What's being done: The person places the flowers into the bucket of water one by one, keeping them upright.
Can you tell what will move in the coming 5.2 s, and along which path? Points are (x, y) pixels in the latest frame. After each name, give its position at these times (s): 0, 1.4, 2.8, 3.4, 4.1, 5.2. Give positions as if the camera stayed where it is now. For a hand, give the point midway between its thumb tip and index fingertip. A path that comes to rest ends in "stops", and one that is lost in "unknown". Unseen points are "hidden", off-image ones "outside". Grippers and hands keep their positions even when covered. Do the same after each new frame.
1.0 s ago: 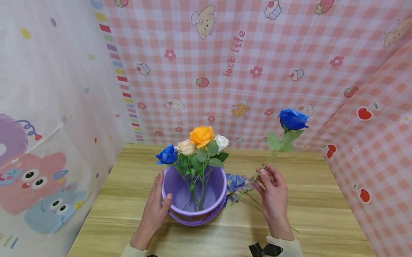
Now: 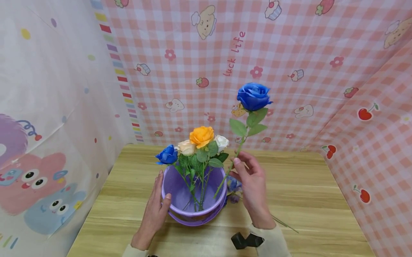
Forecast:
blue rose: (250, 114) (177, 138) (176, 146) stops
right hand: (232, 155) (195, 169) (195, 178) (197, 175) (224, 170) (249, 181)

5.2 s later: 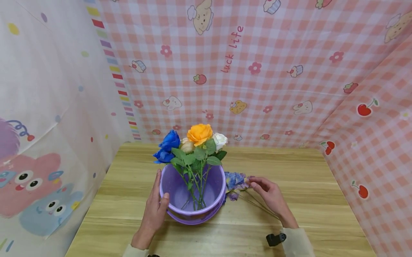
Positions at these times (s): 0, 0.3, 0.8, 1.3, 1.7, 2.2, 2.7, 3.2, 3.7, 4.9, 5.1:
blue iris: (235, 180) (235, 180) (235, 180) (235, 180) (235, 180) (235, 179) (235, 172) (240, 164) (249, 153) (247, 135) (243, 132)
right hand: (247, 179) (244, 185) (241, 190) (242, 194) (242, 197) (244, 197) (246, 190) (250, 182) (251, 177) (245, 164) (242, 161)

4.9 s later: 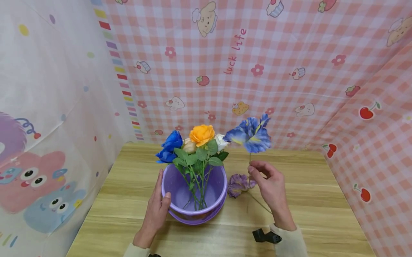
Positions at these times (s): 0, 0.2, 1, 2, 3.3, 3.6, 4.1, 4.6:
blue iris: (249, 136) (245, 133) (231, 119) (205, 115) (196, 142) (196, 145) (199, 155) (199, 154)
right hand: (247, 165) (243, 162) (229, 152) (208, 146) (203, 165) (203, 167) (208, 173) (228, 172)

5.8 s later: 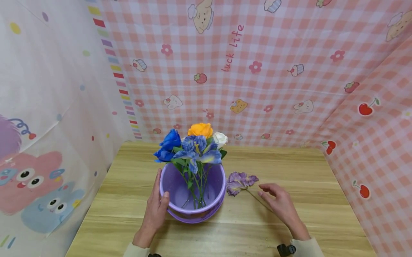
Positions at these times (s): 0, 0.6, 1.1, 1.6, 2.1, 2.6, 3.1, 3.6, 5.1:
purple iris: (241, 183) (241, 183) (241, 183) (241, 183) (242, 182) (244, 177) (247, 170) (247, 161) (232, 132)
right hand: (256, 186) (257, 194) (259, 199) (258, 200) (258, 200) (260, 198) (262, 192) (260, 186) (239, 165)

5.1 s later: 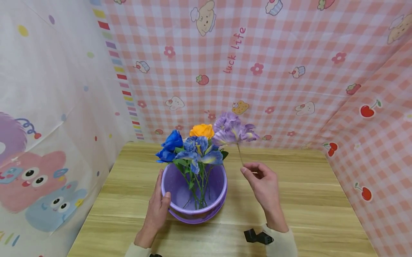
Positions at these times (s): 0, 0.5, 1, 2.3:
purple iris: (234, 131) (213, 128) (189, 128) (162, 151)
left hand: (167, 179) (167, 179) (166, 179) (169, 189)
right hand: (240, 165) (224, 165) (207, 164) (186, 178)

